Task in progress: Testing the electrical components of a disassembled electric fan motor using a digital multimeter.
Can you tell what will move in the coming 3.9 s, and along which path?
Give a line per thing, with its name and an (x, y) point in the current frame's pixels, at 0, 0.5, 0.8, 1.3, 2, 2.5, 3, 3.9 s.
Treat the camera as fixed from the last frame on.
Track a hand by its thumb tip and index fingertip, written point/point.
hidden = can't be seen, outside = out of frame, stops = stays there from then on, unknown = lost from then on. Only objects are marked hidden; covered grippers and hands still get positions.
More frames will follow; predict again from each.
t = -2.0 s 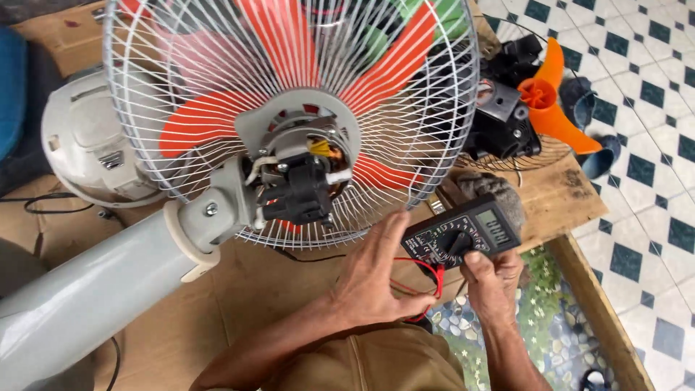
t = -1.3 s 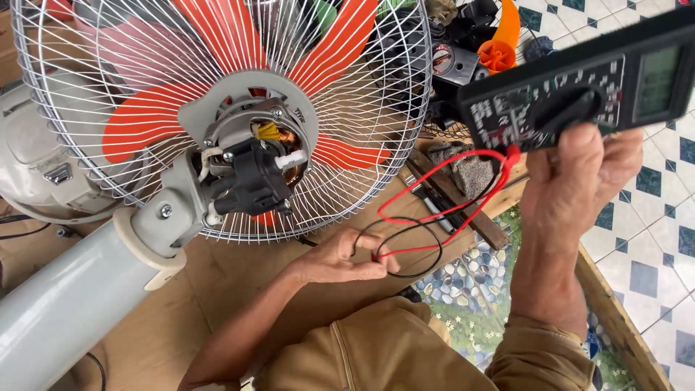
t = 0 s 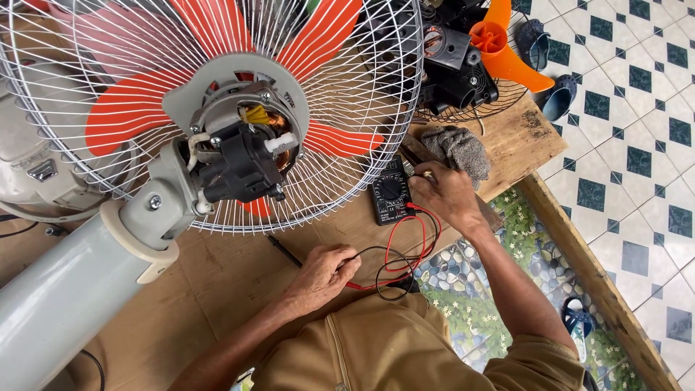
black digital multimeter: (390, 191) (390, 191) (390, 191) (390, 191) (390, 191) (375, 208) (378, 199) (390, 191)
red test probe with lead: (354, 286) (354, 286) (354, 286) (450, 196) (579, 164) (477, 277) (447, 259) (499, 264)
rusty claw hammer: (426, 159) (426, 159) (426, 159) (426, 159) (426, 159) (426, 159) (426, 159) (446, 178)
left hand: (358, 259)/(352, 267) (352, 255)/(350, 259) (373, 257)/(376, 231) (381, 215)/(392, 224) (361, 280)/(371, 275) (357, 251)/(363, 224) (379, 226)/(387, 220) (386, 223)/(389, 206)
right hand: (413, 189)/(418, 180) (421, 219)/(417, 212) (438, 215)/(438, 209) (443, 222)/(440, 212) (605, 126)/(605, 134) (420, 242)/(405, 225) (403, 220)/(396, 192) (461, 211)/(485, 207)

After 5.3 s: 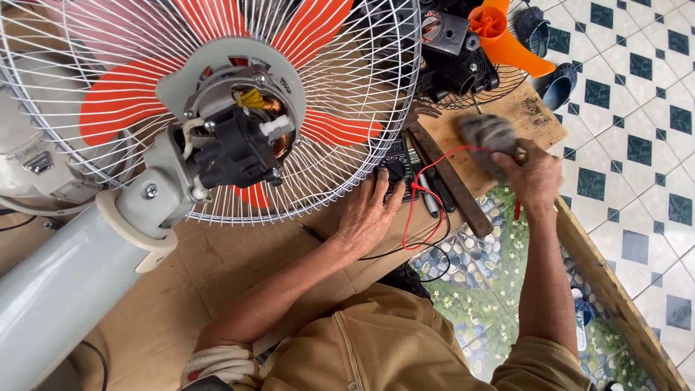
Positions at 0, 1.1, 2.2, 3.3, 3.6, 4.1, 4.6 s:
red test probe with lead: (517, 209) (430, 157) (419, 180) (379, 185) (390, 199) (365, 185) (362, 189)
gray pedestal fan with orange blades: (233, 136) (271, 136) (258, 197) (125, 192) (127, 191) (99, 201) (99, 201)
gray rag: (489, 141) (485, 154) stops
left hand: (387, 212)/(400, 185) outside outside outside outside (332, 297)/(331, 280) (335, 260)/(337, 263)
right hand: (498, 155)/(518, 139) (404, 124)/(383, 89) (391, 159)/(411, 146) (349, 160)/(329, 137) (358, 178)/(357, 176) (361, 125)/(361, 118) (366, 127)/(357, 113)

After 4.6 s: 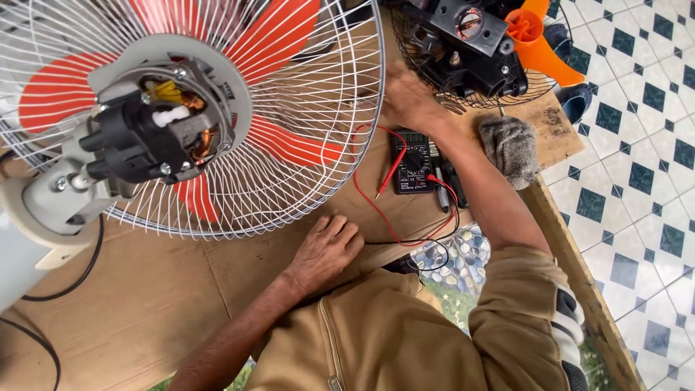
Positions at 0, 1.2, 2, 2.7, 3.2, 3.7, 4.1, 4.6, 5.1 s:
left hand: (346, 237)/(348, 240) (388, 200)/(394, 174) (394, 214)/(398, 182) (394, 213)/(399, 182) (390, 217)/(401, 182) (388, 217)/(401, 182) (387, 217)/(401, 184) (386, 219)/(401, 182) (373, 234)/(379, 209)
right hand: (389, 110)/(382, 94) (409, 161)/(416, 147) (403, 160)/(422, 164) (405, 159)/(419, 167) (404, 162)/(419, 159) (403, 162)/(414, 159) (405, 161)/(413, 157) (435, 154)/(437, 152) (448, 145)/(448, 144)

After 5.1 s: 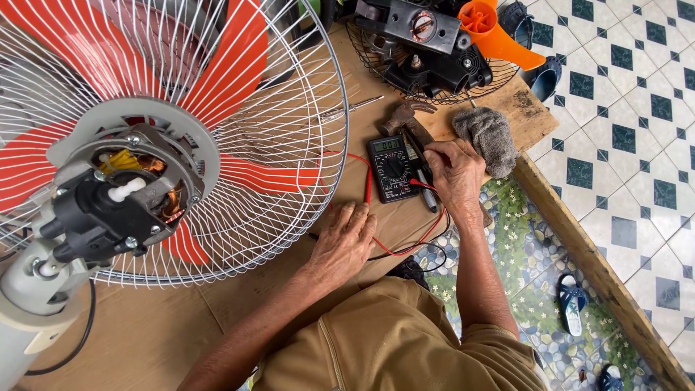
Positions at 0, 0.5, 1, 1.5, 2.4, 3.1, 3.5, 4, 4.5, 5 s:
black digital multimeter: (393, 167) (393, 167) (393, 167) (393, 167) (393, 167) (393, 167) (386, 170) (376, 160) (378, 166) (378, 166)
red test probe with lead: (368, 185) (368, 185) (368, 185) (362, 224) (625, 245) (432, 182) (388, 179) (380, 170) (433, 148) (422, 163)
black test probe with lead: (314, 236) (315, 249) (316, 263) (318, 279) outside (175, 367) (160, 358) outside (134, 364) (153, 341)
left hand: (370, 247)/(372, 221) (348, 260)/(349, 249) (334, 265)/(330, 265) (296, 290)/(310, 273) (171, 381)/(145, 390) (210, 353)/(183, 350) (185, 368)/(177, 355) outside (172, 365)/(155, 353) (185, 345)/(165, 329)
right hand: (429, 149)/(429, 148) (390, 141)/(388, 137) (335, 126)/(334, 124) (380, 206)/(365, 211) (634, 259)/(638, 261) (406, 185)/(434, 173) (366, 186)/(408, 175) (383, 188)/(398, 161) (442, 147)/(444, 145) (587, 118)/(578, 106)

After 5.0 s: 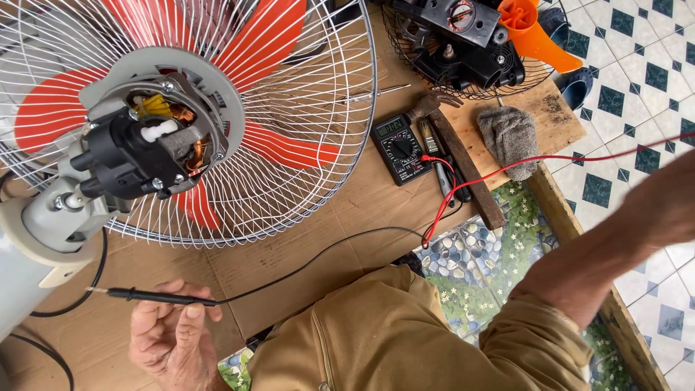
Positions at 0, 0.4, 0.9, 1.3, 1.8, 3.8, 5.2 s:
red test probe with lead: (439, 149) (418, 166) (374, 198) (367, 166) (408, 135) (450, 174) (253, 353)
black test probe with lead: (161, 298) (160, 271) (319, 163) (358, 130) (386, 186) (279, 298) hidden
left hand: (192, 304)/(173, 287) (218, 260)/(206, 248) (339, 185)/(353, 160) (342, 183)/(358, 150) (388, 164)/(383, 148) (311, 299)/(333, 274) (271, 380)/(290, 350)
right hand: (626, 117)/(617, 105) (568, 130)/(555, 122) (366, 215)/(350, 204) (402, 165)/(405, 142) (410, 190)/(405, 175) (416, 208)/(403, 199) unknown

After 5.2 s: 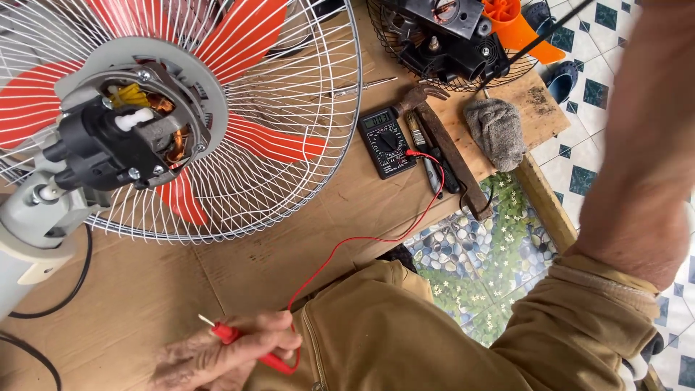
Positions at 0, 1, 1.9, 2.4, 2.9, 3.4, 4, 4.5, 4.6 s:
red test probe with lead: (248, 345) (293, 265) (566, 89) (519, 93) (454, 99) (361, 107) (286, 113) (273, 130) (263, 132)
black test probe with lead: hidden (281, 217) (178, 294) (52, 352) (74, 331) (61, 251) (79, 223) (75, 219) (81, 218)
left hand: (267, 371)/(285, 340) (300, 259)/(302, 241) (183, 294)/(143, 273) (72, 355)/(65, 319) (78, 341)/(57, 293) (41, 284)/(12, 267) (71, 253)/(52, 231) (60, 255)/(41, 232) (78, 251)/(48, 234)

